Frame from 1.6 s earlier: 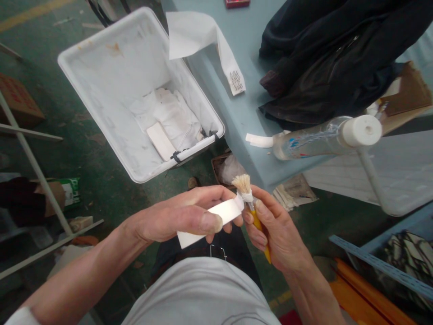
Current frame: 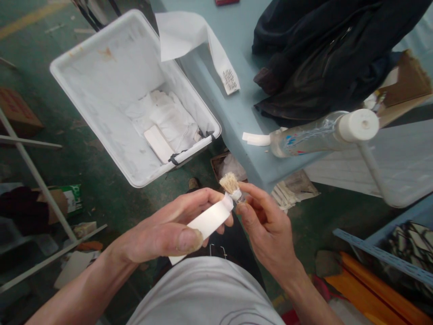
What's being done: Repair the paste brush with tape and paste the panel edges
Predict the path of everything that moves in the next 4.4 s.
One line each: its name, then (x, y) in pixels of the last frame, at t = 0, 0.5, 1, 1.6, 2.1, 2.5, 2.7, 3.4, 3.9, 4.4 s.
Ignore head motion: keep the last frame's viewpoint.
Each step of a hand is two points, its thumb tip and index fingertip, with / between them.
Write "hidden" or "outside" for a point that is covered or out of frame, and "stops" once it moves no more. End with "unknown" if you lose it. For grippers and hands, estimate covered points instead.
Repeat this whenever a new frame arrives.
white tape roll: (203, 228) (208, 216) (210, 211) (216, 220) (217, 225) (218, 228) (221, 227) (232, 229) (238, 230) (234, 229)
yellow-handled paste brush: (241, 203) (245, 197) (243, 195) (245, 200) (244, 202) (244, 203) (247, 205) (257, 208) (258, 205) (254, 201)
left hand: (205, 243)/(232, 217) (213, 221)/(235, 206) (207, 216)/(236, 202) (215, 225)/(243, 200) (217, 224)/(243, 204) (224, 235)/(243, 210) (234, 242)/(247, 206) (249, 255)/(252, 212) (256, 275)/(262, 219) (255, 263)/(259, 214)
right hand: (240, 204)/(234, 188) (242, 199)/(234, 180) (241, 199)/(232, 178) (242, 206)/(234, 188) (242, 209)/(234, 192) (244, 211)/(234, 196) (245, 210)/(238, 196) (252, 209)/(245, 209) (258, 199)/(247, 228) (251, 195)/(251, 223)

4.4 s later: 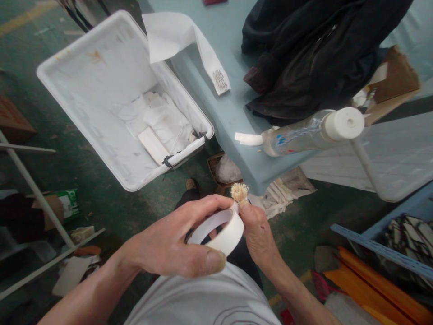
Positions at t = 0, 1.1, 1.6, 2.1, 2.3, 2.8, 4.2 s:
white tape roll: (216, 235) (208, 236) (207, 234) (205, 237) (204, 238) (206, 238) (208, 235)
yellow-handled paste brush: (242, 204) (236, 208) (232, 206) (231, 208) stops
left hand: (232, 270)/(244, 218) (217, 265)/(232, 222) (213, 258)/(231, 218) (210, 257)/(227, 220) (210, 261)/(226, 222) (215, 259)/(227, 218) (222, 254)/(229, 222)
right hand: (237, 198)/(240, 225) (234, 207)/(233, 227) (231, 204)/(229, 225) (229, 207)/(228, 225) stops

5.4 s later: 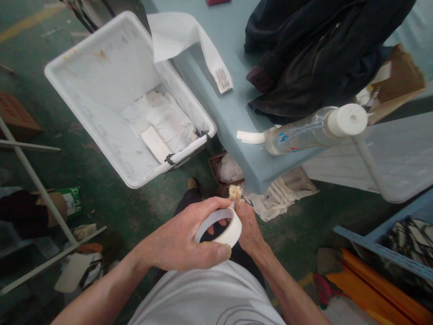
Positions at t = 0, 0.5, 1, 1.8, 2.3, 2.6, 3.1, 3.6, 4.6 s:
white tape roll: (219, 230) (216, 230) (210, 232) (210, 232) (209, 235) (206, 239) (205, 239) (205, 242) (210, 244)
yellow-handled paste brush: (237, 202) (235, 203) (234, 207) (231, 205) (231, 209) (227, 215) (226, 216) (227, 215) (230, 217)
left hand: (225, 251)/(238, 212) (225, 249)/(235, 209) (212, 256)/(232, 212) (213, 252)/(230, 213) (210, 260)/(227, 215) (205, 263)/(222, 222) (208, 258)/(224, 227) (210, 263)/(225, 226) (224, 263)/(227, 232)
right hand: (239, 199)/(229, 221) (236, 198)/(226, 222) (235, 198)/(227, 228) (230, 201)/(226, 222) (231, 204)/(228, 227) (224, 211)/(228, 230) (224, 214)/(225, 228) (225, 215)/(225, 228) (229, 219)/(227, 228)

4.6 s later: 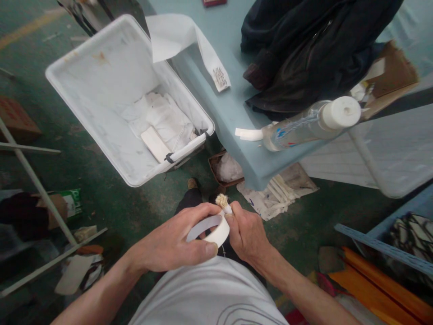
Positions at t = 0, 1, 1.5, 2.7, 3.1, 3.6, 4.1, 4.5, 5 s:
white tape roll: (208, 234) (206, 229) (201, 230) (202, 226) (202, 225) (208, 217) (211, 214) (210, 211) (205, 215)
yellow-handled paste brush: (229, 210) (236, 205) (236, 209) (233, 208) (233, 207) (235, 202) (241, 206) (241, 206) (238, 207)
left hand: (222, 249)/(226, 223) (215, 255)/(229, 211) (207, 258)/(226, 213) (207, 251)/(223, 208) (207, 248)/(221, 209) (224, 217)/(228, 199) (227, 230)/(233, 203) (228, 218)/(231, 201) (218, 224)/(227, 204)
right hand: (228, 212)/(226, 221) (233, 205)/(229, 210) (228, 209)/(226, 211) (225, 210)/(223, 214) (221, 209)/(224, 216) (227, 204)/(232, 214) (241, 197)/(238, 224) (238, 200)/(237, 223) (236, 198)/(234, 221)

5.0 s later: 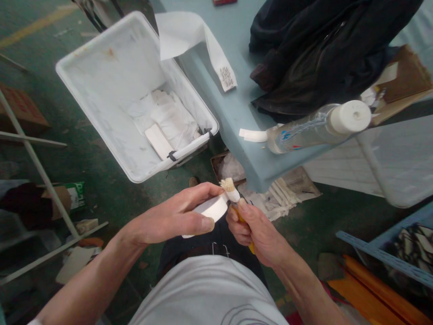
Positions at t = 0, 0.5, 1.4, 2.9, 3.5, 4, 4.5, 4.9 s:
white tape roll: (206, 214) (200, 217) (192, 226) (180, 251) (188, 259) (197, 253) (197, 241) (201, 235)
yellow-handled paste brush: (239, 209) (238, 212) (232, 213) (234, 223) (238, 226) (241, 219) (243, 217) (245, 215)
left hand: (219, 224)/(229, 205) (207, 234)/(226, 208) (190, 236)/(219, 208) (151, 270)/(219, 225) (158, 290)/(221, 225) (181, 278)/(228, 219) (177, 265)/(225, 213) (205, 236)/(230, 216)
right hand: (239, 199)/(234, 222) (237, 203)/(234, 227) (228, 210)/(228, 230) (229, 222)/(225, 239) (233, 227)/(230, 243) (233, 218)/(229, 230) (230, 221)/(236, 232) (230, 218)/(229, 227)

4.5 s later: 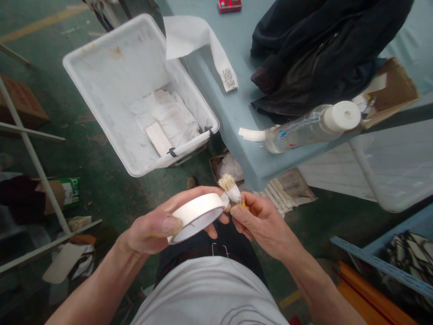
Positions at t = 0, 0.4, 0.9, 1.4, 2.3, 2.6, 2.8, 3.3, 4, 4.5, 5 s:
white tape roll: (196, 218) (200, 213) (205, 218) (202, 219) (209, 216) (212, 216) (216, 211) (211, 198) (209, 191) (213, 192) (212, 196)
yellow-handled paste brush: (240, 202) (242, 203) (244, 207) (240, 208) (245, 204) (245, 204) (244, 203) (241, 201) (238, 195) (236, 193) (235, 192)
left hand: (178, 232)/(223, 196) (204, 210)/(228, 200) (210, 220)/(234, 207) (208, 221)/(231, 207) (213, 236)/(230, 202) (221, 224)/(228, 199) (231, 213)/(230, 198) (229, 200)/(226, 195) (222, 190)/(225, 188) (228, 187)/(229, 187) (226, 191)/(226, 189)
right hand: (227, 203)/(233, 217) (227, 204)/(226, 215) (243, 202)/(238, 226) (231, 204)/(229, 213) (234, 205)/(229, 206) (233, 207)/(229, 209) (234, 206)/(229, 206) (229, 201)/(225, 200) (230, 193)/(227, 193) (227, 191)/(223, 196) (224, 192)/(220, 194)

